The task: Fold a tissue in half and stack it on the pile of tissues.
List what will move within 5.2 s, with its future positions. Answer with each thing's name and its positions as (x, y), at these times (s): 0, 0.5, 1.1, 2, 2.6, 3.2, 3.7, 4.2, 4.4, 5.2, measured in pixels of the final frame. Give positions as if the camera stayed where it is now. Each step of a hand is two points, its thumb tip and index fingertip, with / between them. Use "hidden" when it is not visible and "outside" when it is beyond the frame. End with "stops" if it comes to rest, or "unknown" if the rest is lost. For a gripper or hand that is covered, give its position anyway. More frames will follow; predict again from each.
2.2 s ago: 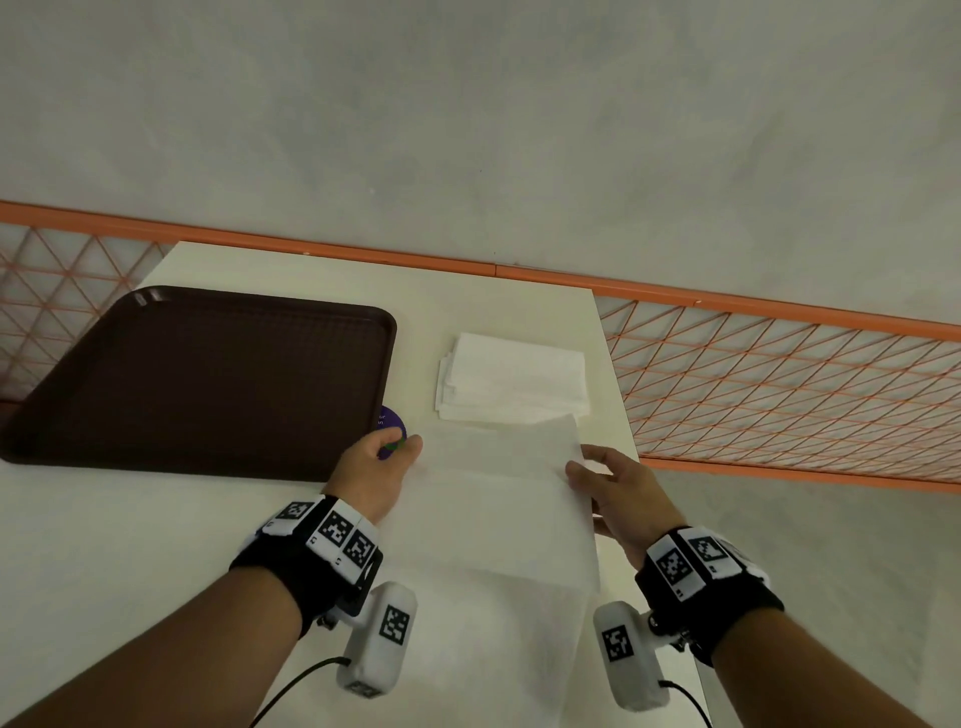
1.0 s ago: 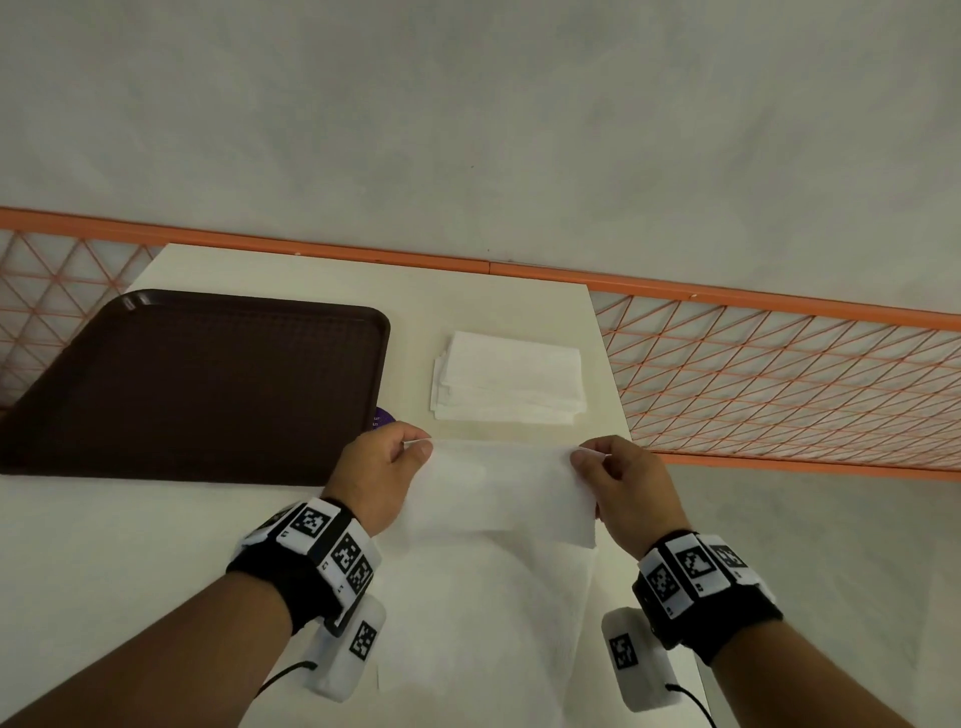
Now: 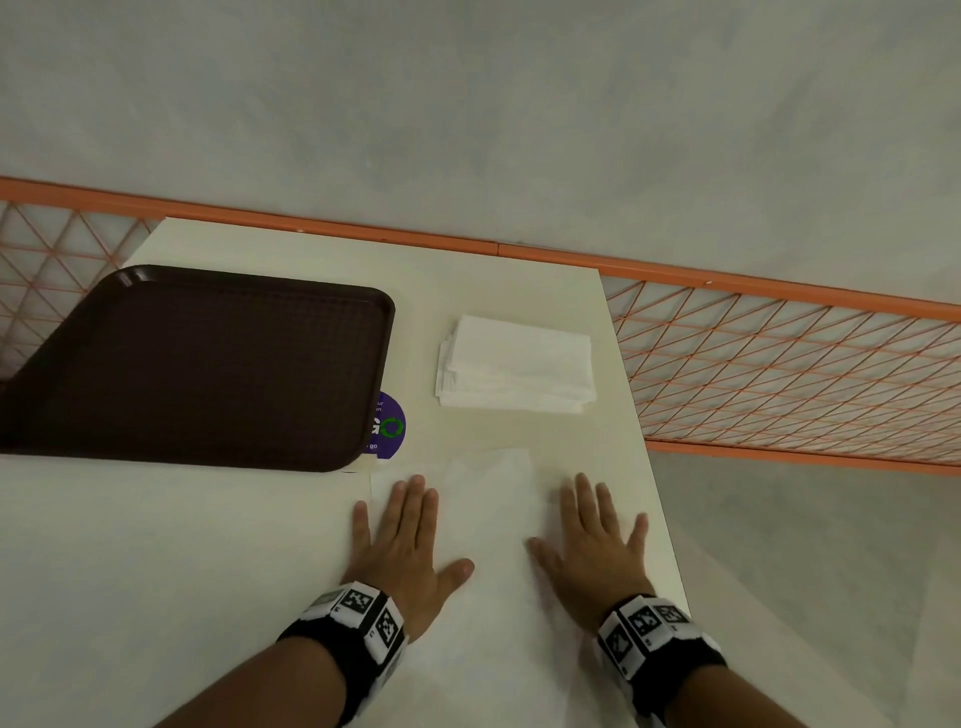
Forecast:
white tissue: (493, 548) (486, 540) (519, 497) (548, 363) (523, 340) (516, 346) hidden hidden hidden hidden
white tissue: (483, 660) (483, 660) (483, 660) (483, 660) (483, 660) (483, 660) (484, 533) (501, 485) (493, 503) (505, 499)
left hand: (465, 559)/(419, 541) (470, 551)/(422, 521) (453, 481)/(435, 481) (460, 438)/(457, 451) (473, 510)/(465, 462) (473, 510)/(460, 450) (466, 489)/(447, 451) (445, 425)/(446, 432) (430, 422)/(425, 434) (448, 456)/(449, 426)
right hand: (534, 537)/(563, 485) (513, 529)/(517, 508) (570, 465)/(567, 466) (600, 364)/(600, 366) (558, 324)/(578, 338) (499, 498)/(515, 477) (524, 491)/(517, 493) (566, 470)/(558, 457) (565, 477)/(566, 449) (571, 481)/(575, 453)

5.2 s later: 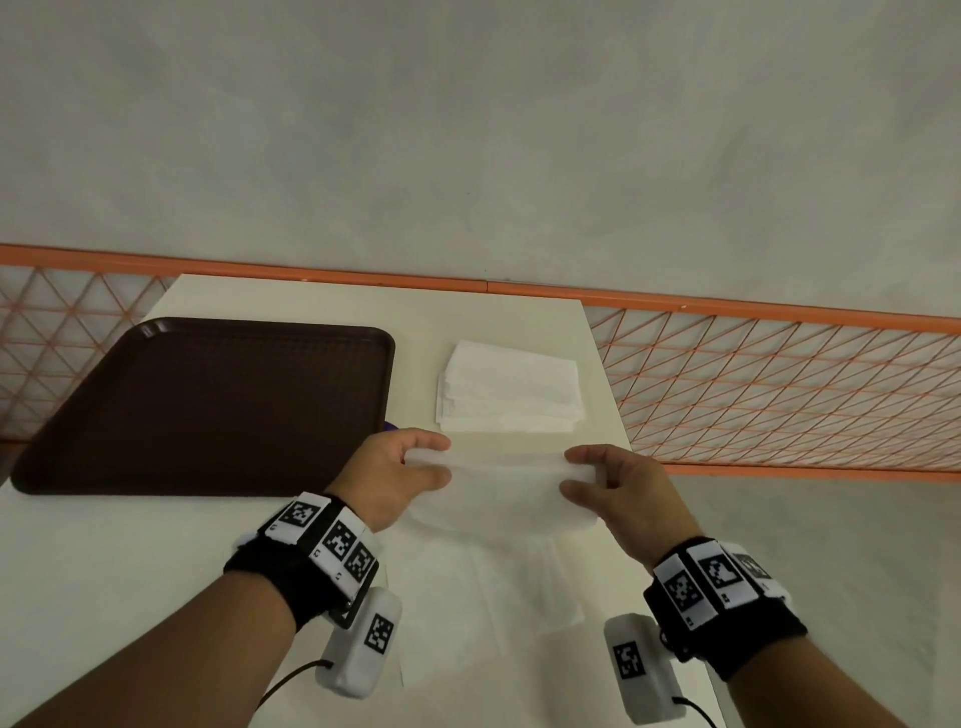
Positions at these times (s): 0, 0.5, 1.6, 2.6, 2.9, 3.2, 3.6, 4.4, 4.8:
white tissue: (502, 492) (505, 482) (490, 553) (516, 504) (524, 472) (563, 390) (517, 317) (513, 375) hidden
white tissue: (483, 603) (483, 603) (483, 603) (483, 603) (483, 603) (483, 603) (483, 603) (483, 603) (486, 505)
left hand: (451, 469)/(451, 442) (445, 444)/(450, 446) (478, 564)/(440, 502) (461, 508)/(454, 502) (452, 444)/(454, 451) (482, 519)/(473, 476) (487, 510)/(470, 461) (487, 505)/(467, 470) (463, 512)/(449, 474)
right hand: (563, 486)/(565, 460) (575, 470)/(578, 474) (518, 569)/(541, 511) (555, 494)/(553, 483) (579, 451)/(571, 454) (593, 369)/(590, 372) (557, 295)/(557, 300) (552, 385)/(581, 368) (517, 512)/(532, 487)

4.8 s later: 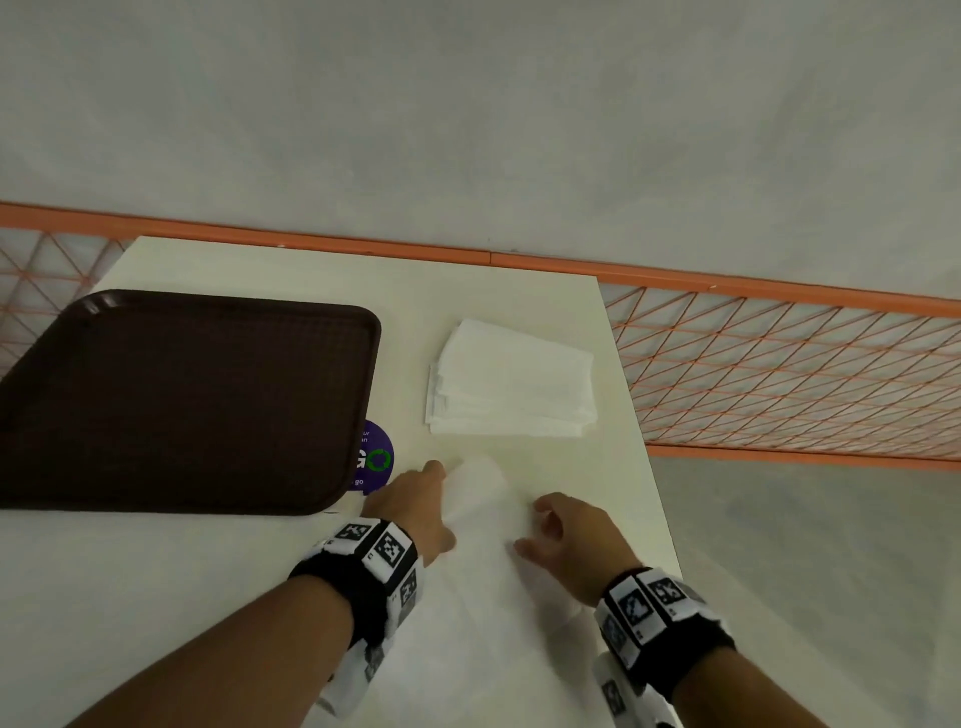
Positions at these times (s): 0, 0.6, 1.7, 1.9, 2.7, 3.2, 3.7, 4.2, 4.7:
white tissue: (473, 585) (485, 495) (483, 502) (481, 499) (503, 570) (478, 587) (480, 601) (480, 599) (510, 525)
left hand: (452, 538)/(437, 490) (465, 431)/(470, 423) (412, 470)/(416, 461) (409, 463)/(410, 453) (427, 519)/(423, 537) (427, 533)/(411, 488) (439, 612)/(397, 520) (451, 606)/(394, 521) (441, 525)/(435, 523)
right hand: (515, 539)/(534, 505) (602, 492)/(552, 516) (564, 494)/(565, 499) (566, 498)/(569, 497) (559, 518)/(570, 537) (531, 558)/(549, 510) (520, 603)/(569, 538) (509, 596)/(530, 558) (564, 491)/(561, 483)

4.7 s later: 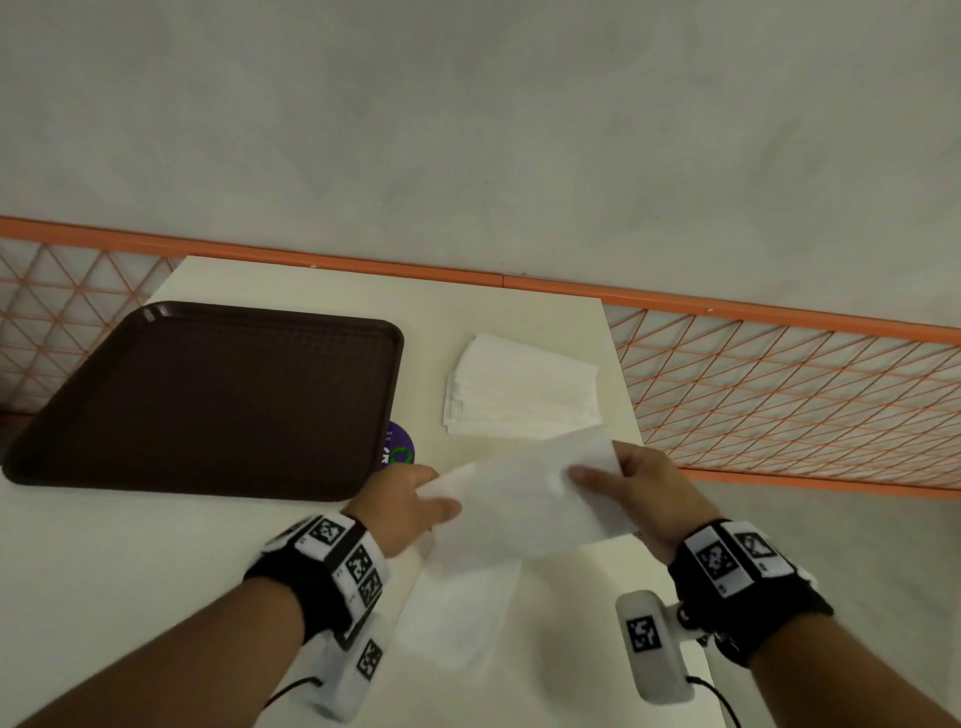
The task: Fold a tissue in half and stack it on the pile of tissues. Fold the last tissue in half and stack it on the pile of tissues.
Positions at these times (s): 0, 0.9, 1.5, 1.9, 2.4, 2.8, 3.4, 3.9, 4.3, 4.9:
white tissue: (522, 501) (530, 348) (523, 377) hidden hidden hidden hidden hidden hidden hidden
white tissue: (458, 608) (458, 608) (458, 608) (475, 578) (492, 593) (478, 607) (491, 598) (501, 543) (529, 397) (527, 381)
left hand: (460, 506)/(455, 505) (479, 322)/(474, 320) (473, 364)/(463, 356) (460, 464)/(452, 456) (459, 590)/(451, 556) (456, 629)/(450, 594) (470, 611)/(435, 581) (455, 536)/(445, 537) (479, 374)/(468, 392) (484, 359)/(461, 357)
right hand: (570, 475)/(567, 470) (581, 354)/(591, 367) (585, 365)/(624, 368) (481, 516)/(499, 474) (511, 581)/(553, 594) (491, 596)/(500, 535) (520, 603)/(536, 563) (548, 543)/(557, 541) (579, 403)/(590, 423) (567, 360)/(601, 356)

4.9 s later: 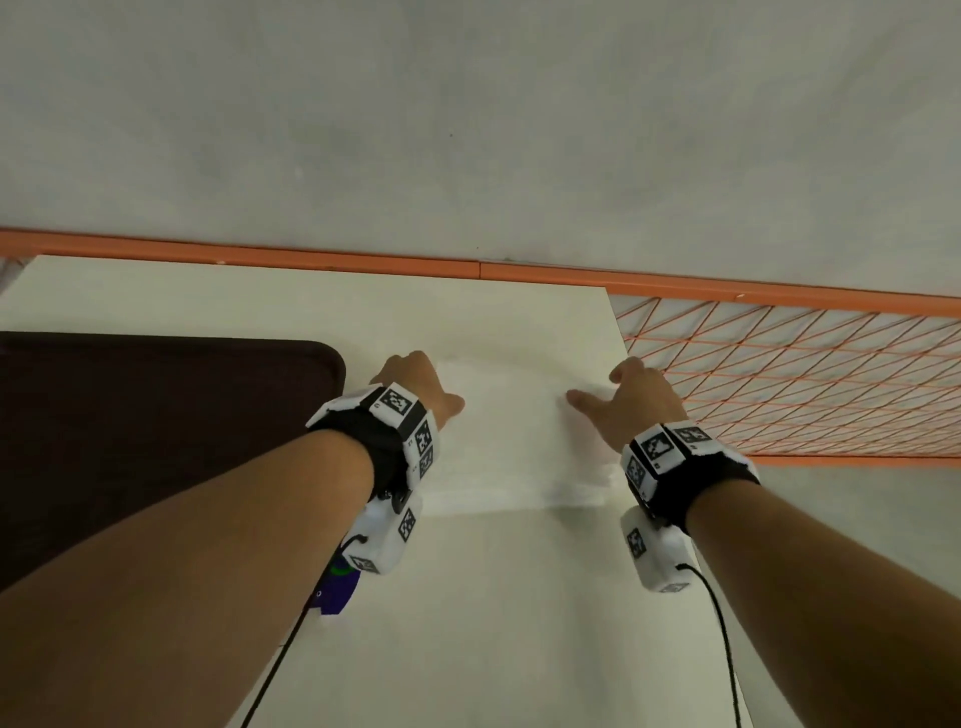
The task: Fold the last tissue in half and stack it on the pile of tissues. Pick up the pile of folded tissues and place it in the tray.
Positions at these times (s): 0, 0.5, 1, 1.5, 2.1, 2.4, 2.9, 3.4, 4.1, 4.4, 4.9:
pile of folded white tissues: (518, 438) (502, 440) (509, 508) (470, 525) (464, 549) (465, 557) (457, 548) (449, 562) (455, 595) (440, 638) outside
left hand: (457, 397)/(424, 396) (463, 448)/(396, 428) (454, 463)/(406, 492) (445, 468)/(410, 484) (421, 542)/(408, 547) (410, 452)/(402, 475) (417, 478)/(394, 497) (414, 547)/(392, 559) (425, 497)/(451, 547) (431, 567)/(434, 562) (365, 637)/(379, 624)
right hand: (571, 392)/(615, 380) (494, 422)/(532, 382) (518, 465)/(575, 475) (484, 487)/(528, 508) (485, 553)/(523, 590) (512, 464)/(527, 483) (486, 497)/(526, 508) (458, 549)/(492, 553) (465, 596)/(469, 567) (457, 633)/(472, 606) (422, 652)/(450, 627)

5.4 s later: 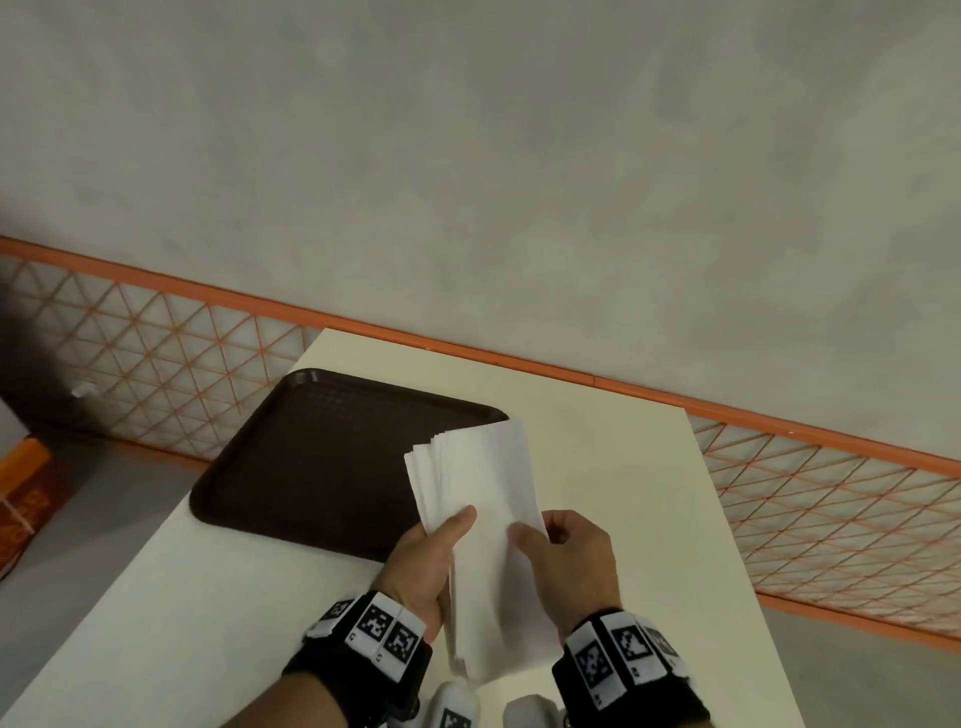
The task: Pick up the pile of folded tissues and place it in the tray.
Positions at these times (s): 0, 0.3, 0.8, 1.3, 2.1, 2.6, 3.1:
pile of folded white tissues: (483, 546) (415, 512) (386, 497) (371, 474) (436, 460) (424, 476) (416, 482)
half stack of folded white tissues: hidden hidden (311, 476) (294, 473) (320, 437) (316, 455) (313, 453)
left hand: (479, 512)/(483, 517) (398, 483)/(418, 486) (340, 470)/(362, 477) (313, 439)/(330, 450) (324, 405)/(315, 428) (359, 451)/(300, 399) (341, 456)/(300, 405)
right hand: (518, 527)/(524, 532) (453, 495)/(462, 496) (410, 482)/(406, 480) (387, 464)/(392, 464) (445, 450)/(459, 450) (382, 462)/(465, 431) (386, 480)/(450, 441)

